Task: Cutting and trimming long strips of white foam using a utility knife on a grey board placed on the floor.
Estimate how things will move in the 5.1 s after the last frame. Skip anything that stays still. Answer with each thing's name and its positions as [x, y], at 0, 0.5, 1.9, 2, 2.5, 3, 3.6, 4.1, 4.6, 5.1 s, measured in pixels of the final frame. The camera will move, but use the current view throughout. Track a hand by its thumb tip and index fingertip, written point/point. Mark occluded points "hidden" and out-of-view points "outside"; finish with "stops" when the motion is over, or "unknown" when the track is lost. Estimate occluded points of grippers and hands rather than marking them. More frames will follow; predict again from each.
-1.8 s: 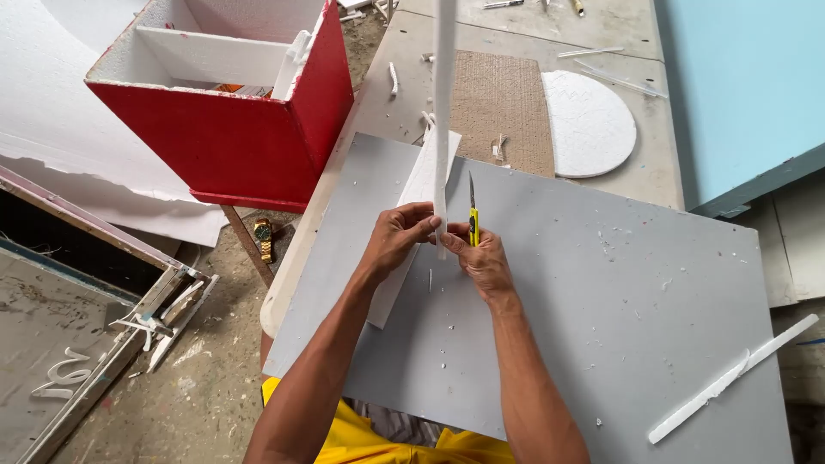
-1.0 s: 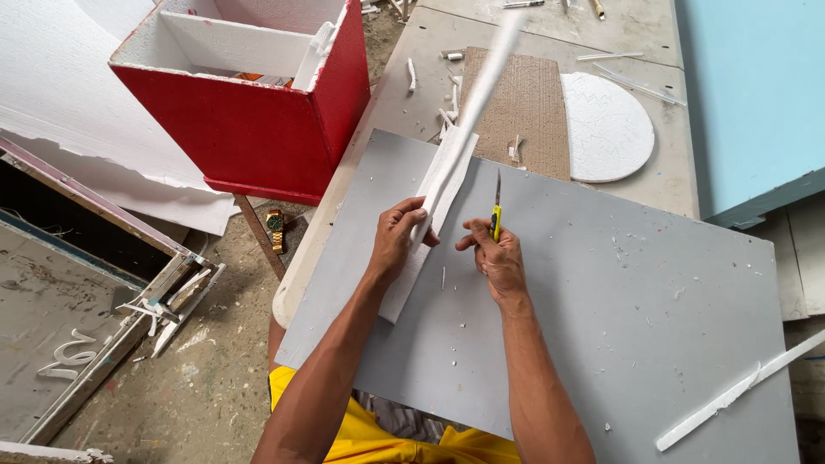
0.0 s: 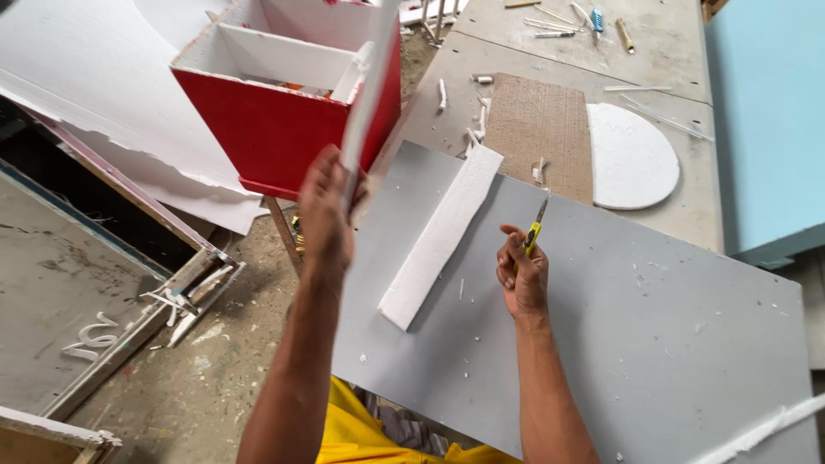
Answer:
yellow utility knife: [534, 232] [451, 246] [523, 233] [507, 235] [537, 228] [491, 237] [509, 226] [506, 225] [505, 226] [498, 228]
narrow white foam strip: [370, 97] [346, 136] hidden hidden hidden hidden hidden hidden hidden hidden
wide white foam strip: [442, 236] [442, 236] [459, 223] [458, 213] [501, 198] [448, 231] [451, 246] [451, 244] [452, 245] [446, 253]
left hand: [337, 164]/[336, 151] [406, 227]/[404, 219] [464, 220]/[453, 217] [461, 209]/[452, 211] [450, 331]/[451, 325] [424, 170]/[427, 175] [434, 188]/[434, 205] stops
right hand: [514, 234]/[504, 228] [423, 252]/[427, 234] [501, 231]/[502, 228] [480, 236]/[489, 227] [509, 231]/[508, 233] [472, 251]/[473, 255] [501, 231]/[490, 234] [498, 231]/[487, 233] [498, 232]/[486, 234] [487, 239]/[486, 229]

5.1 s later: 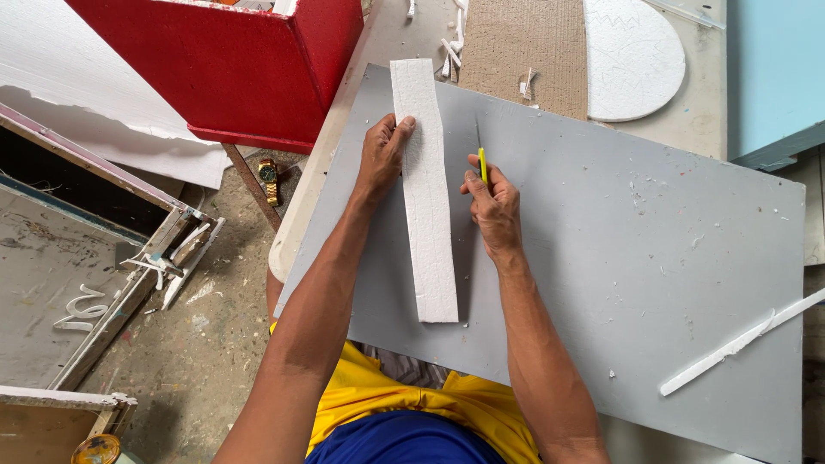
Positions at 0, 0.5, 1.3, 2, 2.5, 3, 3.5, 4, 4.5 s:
yellow utility knife: [482, 159] [467, 174] [496, 157] [530, 164] [448, 167] [467, 153] [470, 104] [436, 99] [411, 104]
wide white foam strip: [427, 191] [427, 188] [447, 171] [490, 167] [421, 212] [418, 213] [426, 214] stops
left hand: [410, 119]/[413, 134] [412, 118]/[417, 133] [389, 111]/[382, 110] [408, 221]/[414, 202] [397, 113]/[403, 126] [388, 118]/[400, 131] [399, 122]/[407, 136] stops
right hand: [469, 171]/[469, 161] [442, 190]/[454, 172] [483, 171]/[473, 164] [522, 154]/[522, 169] [440, 175]/[447, 169] [471, 158]/[458, 155] [471, 124]/[467, 113] [442, 118]/[441, 106] [416, 121]/[419, 104]

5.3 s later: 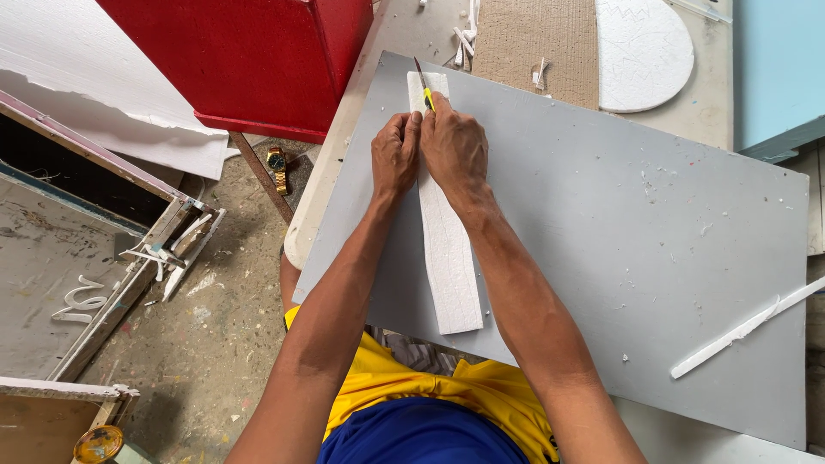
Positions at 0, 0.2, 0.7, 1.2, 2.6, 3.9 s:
yellow utility knife: [428, 95] [426, 96] [426, 96] [426, 94] [419, 88] [421, 115]
right hand: [430, 114]/[434, 97] [429, 116]/[433, 97] [430, 113]/[433, 97] [428, 114]/[432, 96] [427, 108]/[427, 93] [427, 132]/[432, 117]

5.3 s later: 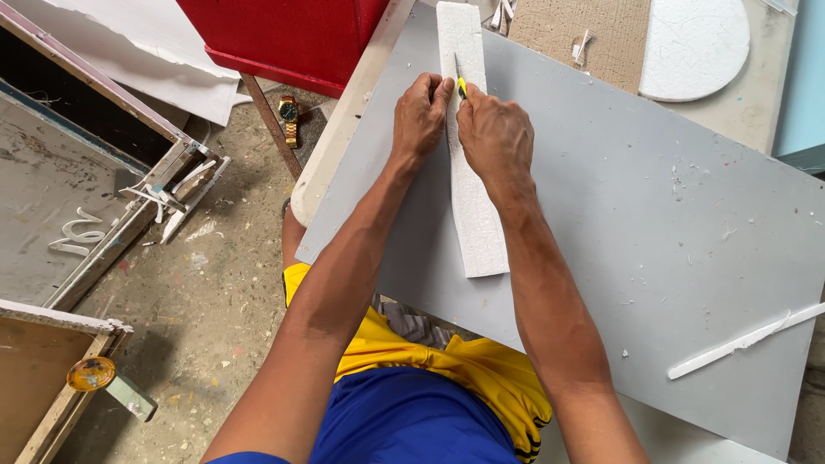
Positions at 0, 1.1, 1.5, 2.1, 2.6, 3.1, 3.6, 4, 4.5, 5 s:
yellow utility knife: [462, 86] [474, 93] [467, 93] [471, 119] [477, 95] [474, 105] [481, 131] [479, 125] [479, 107] [479, 111]
wide white foam strip: [464, 142] [470, 114] [471, 112] [475, 112] [474, 78] [475, 84] [477, 87] [469, 75] [479, 72] [482, 71]
left hand: [449, 83]/[448, 94] [464, 105]/[457, 108] [457, 96]/[454, 99] [454, 95]/[452, 95] [471, 107]/[464, 109] [463, 102]/[458, 103] [465, 105]/[459, 103] [467, 95]/[454, 88] [464, 110]/[459, 112] [467, 111]/[461, 116]
right hand: [466, 104]/[473, 91] [480, 114]/[486, 94] [473, 112]/[477, 95] [479, 137]/[484, 120] [482, 118]/[489, 95] [482, 124]/[487, 102] [488, 153]/[493, 132] [482, 149]/[491, 129] [484, 126]/[487, 110] [482, 131]/[490, 117]

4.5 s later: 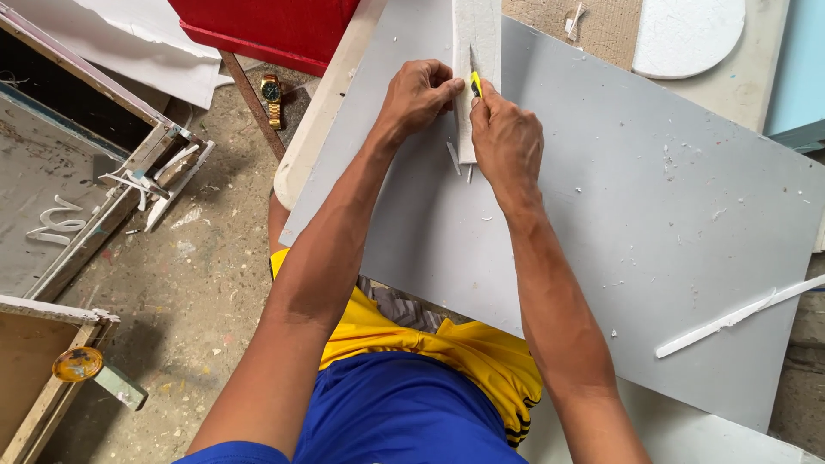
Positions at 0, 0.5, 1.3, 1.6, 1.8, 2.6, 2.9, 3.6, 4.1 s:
yellow utility knife: [476, 82] [476, 87] [478, 118] [479, 136] [472, 130] [468, 130] [470, 134] [472, 163] [472, 180]
wide white foam strip: [477, 45] [480, 44] [481, 49] [482, 46] [476, 39] [467, 32] stops
left hand: [460, 86]/[455, 88] [464, 87]/[457, 92] [463, 88]/[456, 92] [462, 88]/[457, 90] [462, 78]/[454, 81] [462, 58]/[443, 83] stops
right hand: [481, 102]/[485, 85] [479, 108]/[487, 93] [484, 137]/[491, 121] [485, 156]/[492, 139] [478, 152]/[482, 131] [471, 155]/[479, 132] [472, 157]/[481, 135] [475, 189]/[484, 166] [475, 205]/[485, 183]

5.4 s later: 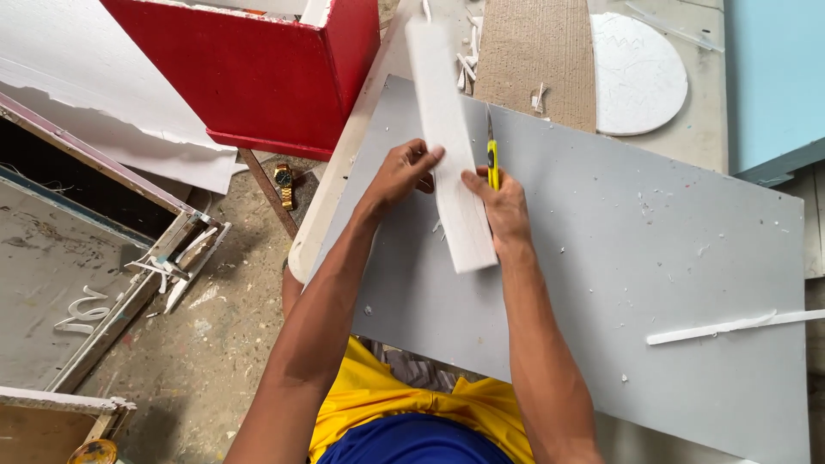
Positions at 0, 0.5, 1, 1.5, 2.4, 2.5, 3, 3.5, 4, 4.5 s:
yellow utility knife: [492, 157] [473, 118] [428, 81] [425, 82] [422, 82] [423, 82] [427, 106] [428, 131] [443, 129] [442, 129]
wide white foam strip: [450, 144] [445, 187] [447, 190] [448, 189] [446, 186] [445, 185] [445, 182] [442, 182] [447, 156] [449, 150]
left hand: [441, 150]/[433, 161] [421, 132]/[424, 143] [421, 136]/[426, 145] [421, 136]/[425, 146] [424, 137]/[421, 142] [423, 137]/[421, 140] [423, 136]/[421, 140] [417, 132]/[420, 141] [426, 129]/[426, 142] [435, 147]/[434, 153]
right hand: [454, 164]/[468, 170] [479, 139]/[469, 145] [441, 93]/[432, 101] [435, 94]/[431, 99] [431, 93]/[436, 97] [432, 93]/[437, 94] [434, 120]/[441, 123] [438, 145]/[437, 145] [450, 143]/[451, 137] [449, 143]/[451, 135]

